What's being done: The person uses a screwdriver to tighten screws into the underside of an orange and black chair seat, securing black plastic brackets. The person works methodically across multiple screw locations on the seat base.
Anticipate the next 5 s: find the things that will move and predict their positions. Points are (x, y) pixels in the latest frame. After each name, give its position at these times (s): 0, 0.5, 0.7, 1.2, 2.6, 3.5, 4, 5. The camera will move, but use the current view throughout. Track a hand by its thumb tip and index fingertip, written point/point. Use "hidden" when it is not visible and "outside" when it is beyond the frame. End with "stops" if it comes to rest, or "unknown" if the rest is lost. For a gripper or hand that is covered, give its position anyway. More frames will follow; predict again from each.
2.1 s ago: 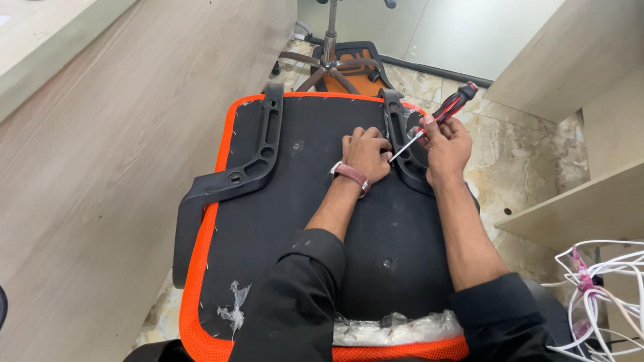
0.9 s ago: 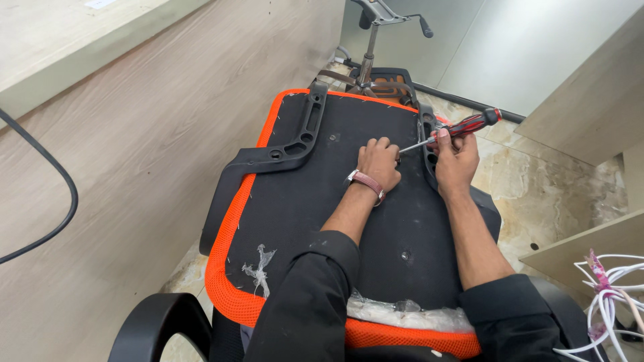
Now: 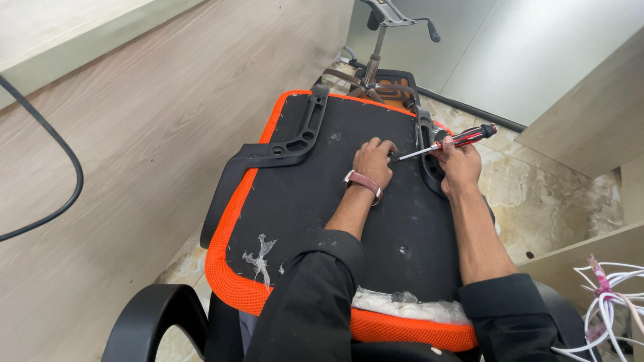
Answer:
red and black screwdriver: (456, 141) (458, 142) (458, 143) (468, 132) (461, 114) (460, 116) (451, 112) (456, 109)
left hand: (385, 161)/(394, 150) (385, 160)/(392, 151) (384, 161)/(392, 152) (395, 156)/(403, 146) (402, 150)/(405, 143) (401, 150)/(406, 143) (402, 154)/(405, 141) (393, 159)/(408, 140)
right hand: (448, 137)/(445, 138) (451, 138)/(450, 139) (451, 139)/(450, 139) (456, 136)/(460, 131) (446, 118)/(455, 111) (447, 120)/(456, 107) (434, 119)/(445, 108) (439, 115)/(457, 95)

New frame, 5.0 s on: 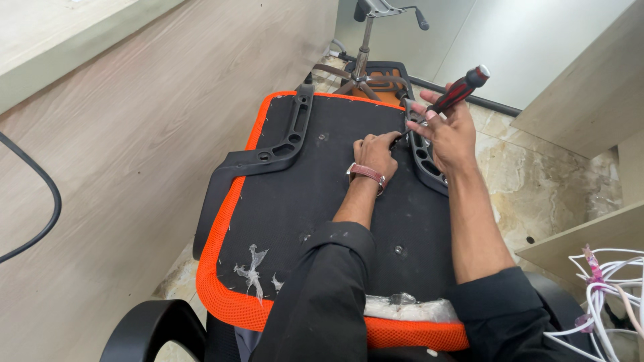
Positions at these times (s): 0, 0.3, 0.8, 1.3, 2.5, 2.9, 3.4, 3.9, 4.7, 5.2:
red and black screwdriver: (446, 102) (446, 102) (446, 107) (441, 107) (443, 117) (449, 121) (451, 125) (451, 117) (441, 101) (449, 102)
left hand: (385, 155)/(400, 135) (392, 163)/(407, 125) (392, 163)/(404, 126) (386, 167)/(402, 128) (409, 139)/(409, 125) (403, 145)/(409, 124) (403, 137)/(403, 131) (397, 158)/(403, 126) (394, 164)/(398, 125) (395, 164)/(401, 125)
right hand: (429, 109)/(447, 87) (418, 111)/(434, 101) (419, 111)/(436, 105) (416, 115)/(431, 104) (422, 124)/(439, 103) (439, 127)/(466, 93) (437, 130)/(459, 100) (433, 119)/(455, 95) (429, 114)/(441, 86) (432, 104)/(444, 95)

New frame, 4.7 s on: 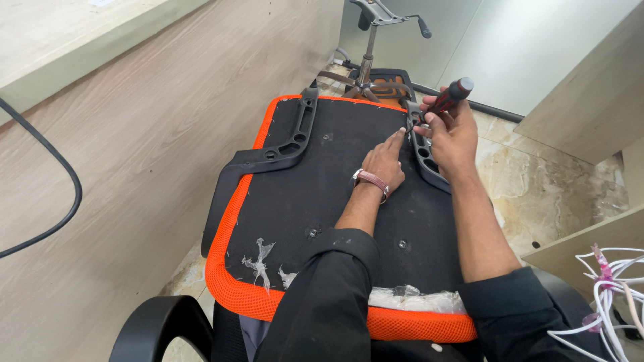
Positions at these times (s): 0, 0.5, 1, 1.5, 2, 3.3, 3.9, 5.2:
right hand: (431, 116)/(442, 89) (433, 106)/(445, 98) (429, 109)/(443, 108) (421, 119)/(433, 117) (427, 115)/(439, 103) (422, 114)/(434, 110) (414, 116)/(430, 103) (440, 118)/(454, 94)

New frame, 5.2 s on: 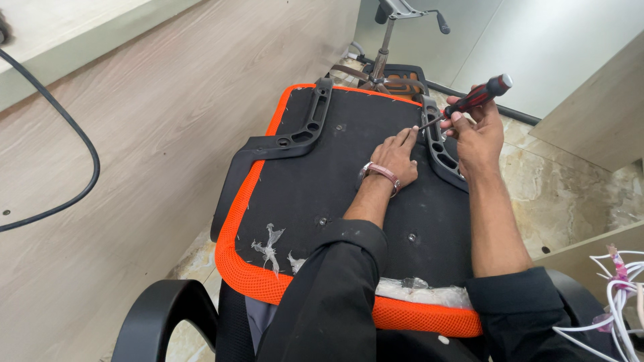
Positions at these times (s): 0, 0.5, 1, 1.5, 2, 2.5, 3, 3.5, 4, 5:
left hand: (414, 164)/(413, 125) (413, 152)/(406, 127) (416, 153)/(409, 130) (408, 137)/(412, 133) (407, 145)/(414, 132) (406, 151)/(410, 131) (405, 153)/(408, 130) (405, 154)/(406, 129) (418, 136)/(408, 135) (411, 136)/(408, 133)
right hand: (455, 114)/(471, 91) (447, 115)/(461, 98) (445, 119)/(459, 99) (447, 118)/(462, 97) (450, 113)/(469, 97) (451, 114)/(465, 95) (449, 114)/(471, 91) (445, 118)/(464, 90) (444, 115)/(468, 103) (430, 117)/(447, 118)

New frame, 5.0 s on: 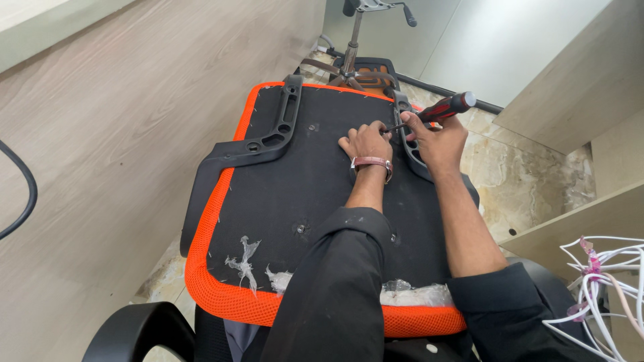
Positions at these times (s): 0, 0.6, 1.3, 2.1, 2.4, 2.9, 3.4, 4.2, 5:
red and black screwdriver: (433, 114) (435, 112) (429, 113) (435, 113) (427, 102) (427, 106) (431, 112) (431, 116) (436, 109)
right hand: (405, 116)/(421, 117) (408, 112)/(419, 104) (410, 121)/(416, 101) (409, 114)/(416, 103) (412, 113)/(419, 100) (409, 118)/(418, 101) (412, 120)/(423, 105) (408, 122)/(417, 107) (418, 117)/(432, 106)

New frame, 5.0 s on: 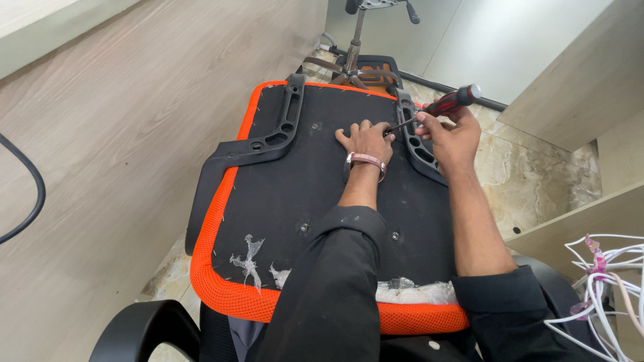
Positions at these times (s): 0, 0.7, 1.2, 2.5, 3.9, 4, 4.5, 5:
red and black screwdriver: (440, 108) (443, 113) (441, 112) (442, 107) (432, 95) (434, 93) (430, 90) (434, 94)
left hand: (390, 137)/(388, 130) (381, 145)/(387, 131) (381, 144)/(386, 129) (382, 145)/(385, 131) (387, 150)/(391, 124) (387, 150)/(394, 118) (389, 153)/(392, 121) (391, 154)/(391, 125)
right hand: (421, 116)/(435, 104) (420, 112)/(436, 105) (422, 107)/(440, 95) (427, 110)/(447, 95) (405, 115)/(404, 106) stops

